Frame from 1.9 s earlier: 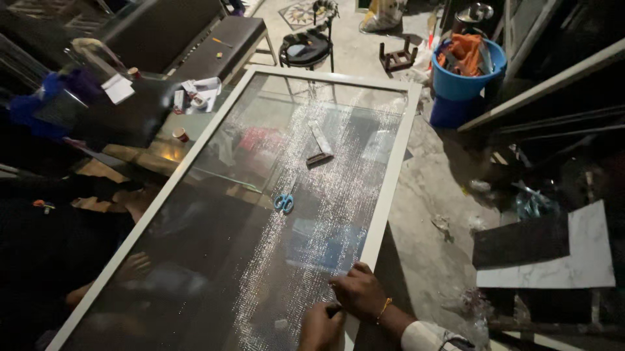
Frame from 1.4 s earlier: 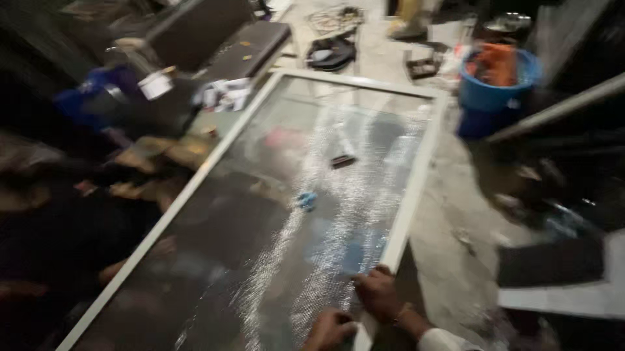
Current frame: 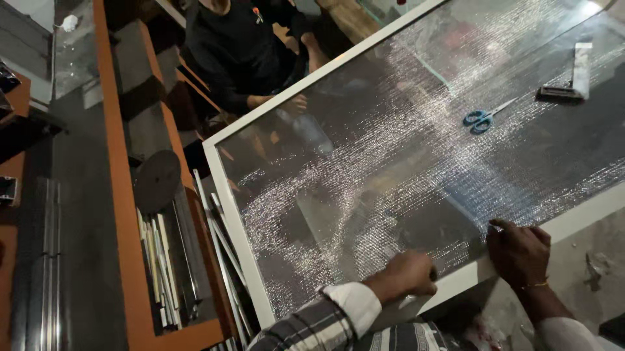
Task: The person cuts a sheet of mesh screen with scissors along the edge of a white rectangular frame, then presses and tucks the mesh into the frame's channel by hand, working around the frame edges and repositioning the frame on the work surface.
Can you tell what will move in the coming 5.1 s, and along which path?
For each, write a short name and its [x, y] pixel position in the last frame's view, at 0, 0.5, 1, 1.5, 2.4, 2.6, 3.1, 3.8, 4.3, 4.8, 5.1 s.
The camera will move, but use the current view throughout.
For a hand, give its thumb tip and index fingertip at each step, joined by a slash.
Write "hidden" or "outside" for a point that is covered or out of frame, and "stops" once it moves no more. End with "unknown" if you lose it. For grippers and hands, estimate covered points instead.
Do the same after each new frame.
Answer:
left hand: [429, 289]/[430, 281] [402, 295]/[406, 288] [398, 290]/[401, 283] [390, 293]/[393, 286] [352, 325]/[358, 318] [349, 326]/[356, 318] [332, 339]/[335, 333] [328, 341]/[335, 334] [332, 347]/[336, 330] outside/[318, 339] [322, 350]/[320, 337]
right hand: [489, 228]/[490, 220] [488, 226]/[489, 220] [483, 227]/[486, 226] [485, 229]/[487, 227] [490, 228]/[494, 231] [492, 230]/[496, 234] [494, 233]/[498, 233] [504, 235]/[508, 234] [399, 328]/[392, 300] [342, 341]/[332, 326] [338, 339]/[330, 327]

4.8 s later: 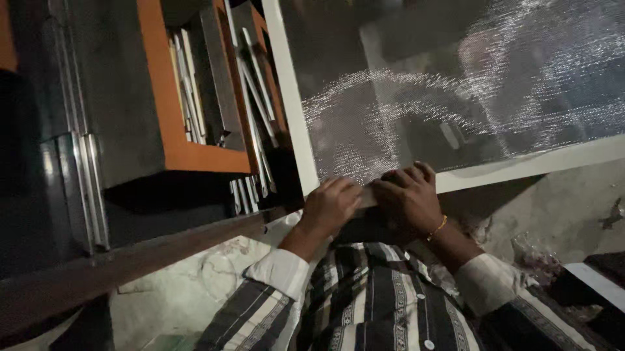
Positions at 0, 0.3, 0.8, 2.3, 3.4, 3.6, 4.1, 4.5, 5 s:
left hand: [359, 202]/[359, 189] [360, 199]/[362, 188] [360, 198]/[358, 190] [351, 217]/[344, 208] [343, 209]/[334, 198] [339, 202]/[324, 191] [335, 203]/[321, 195] [339, 205]/[322, 195] [342, 205]/[332, 197]
right hand: [382, 197]/[376, 182] [378, 194]/[373, 182] [374, 198]/[373, 183] [375, 198]/[369, 190] [354, 195]/[344, 191] [352, 199]/[347, 193] [342, 200]/[339, 197] [338, 199]/[332, 196] [335, 203]/[340, 195]

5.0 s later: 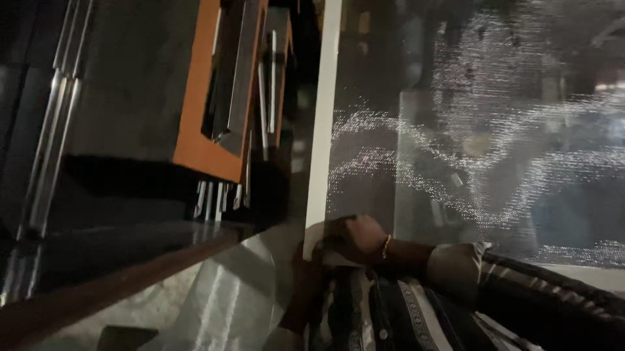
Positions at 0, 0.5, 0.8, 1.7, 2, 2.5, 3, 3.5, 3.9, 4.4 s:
left hand: [328, 247]/[318, 235] [311, 239]/[305, 234] [353, 232]/[342, 226] outside outside outside outside outside outside outside
right hand: [327, 245]/[331, 238] [344, 256]/[344, 235] [464, 272]/[475, 249] outside outside outside outside outside outside outside

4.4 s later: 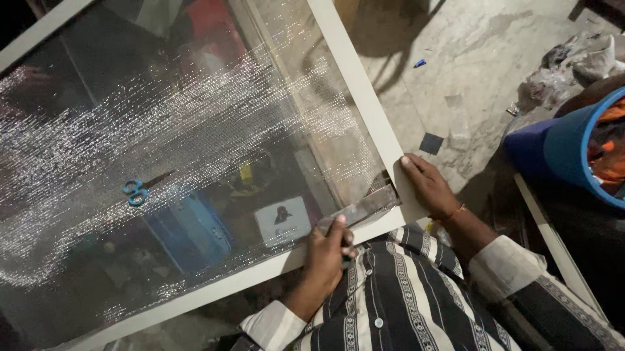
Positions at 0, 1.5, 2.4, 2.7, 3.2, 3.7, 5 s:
metal try square with dark handle: [352, 214] [359, 218] [342, 153] [338, 115] [333, 153] [329, 163] [342, 179]
left hand: [342, 218]/[346, 224] [353, 228]/[364, 232] [436, 170]/[382, 167] [375, 202]/[339, 243] [362, 192]/[350, 237] [356, 216]/[347, 233] [342, 219]/[326, 240]
right hand: [404, 160]/[394, 163] [408, 157]/[397, 162] [379, 139]/[350, 142] [348, 92]/[346, 106] [338, 128]/[327, 135] [320, 146]/[327, 149] [343, 171]/[347, 166]

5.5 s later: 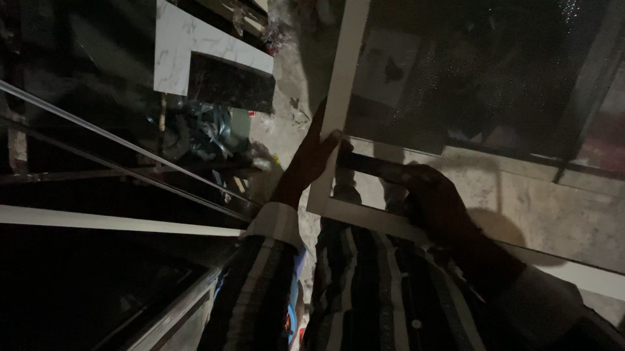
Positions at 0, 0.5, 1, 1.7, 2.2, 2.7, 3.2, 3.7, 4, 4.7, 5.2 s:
metal try square with dark handle: [386, 171] [372, 175] [376, 184] [375, 195] [398, 194] [391, 195] [411, 175] [388, 170] [368, 171] [375, 171] [383, 168]
left hand: [338, 131]/[327, 100] [341, 133]/[333, 99] [345, 132]/[335, 100] [344, 131]/[333, 101] [343, 131]/[333, 99] [344, 129]/[332, 98] [347, 132]/[332, 98] [357, 132]/[343, 109] [355, 131]/[339, 104] [354, 136]/[344, 105] [355, 134]/[343, 106]
right hand: [401, 184]/[398, 177] [384, 193]/[381, 187] [388, 213]/[383, 193] [380, 213]/[381, 208] [417, 212]/[413, 217] [403, 219]/[399, 214] [433, 197]/[431, 184] [429, 165]/[417, 160] [389, 151]/[380, 148] [431, 113]/[425, 129] [412, 150]/[411, 146]

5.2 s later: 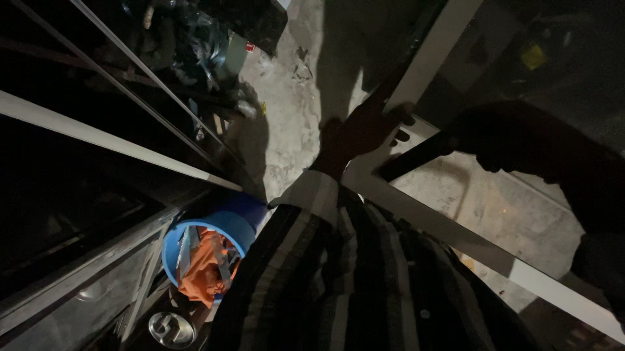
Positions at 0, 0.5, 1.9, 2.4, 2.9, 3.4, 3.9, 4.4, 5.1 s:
metal try square with dark handle: [420, 156] [400, 154] [504, 85] [503, 77] [489, 87] [495, 97] [472, 121] [451, 135] [481, 127]
left hand: [408, 110]/[400, 74] [407, 109]/[403, 73] [481, 6]/outside [471, 2]/outside [467, 6]/outside [478, 6]/outside [490, 0]/outside outside outside
right hand: [462, 146]/[458, 141] [433, 125]/[431, 124] [534, 101]/[523, 100] [531, 88]/[521, 97] [518, 101]/[511, 110] [502, 112]/[486, 126] [474, 132]/[476, 131] [458, 158]/[454, 151] [496, 156]/[487, 156]

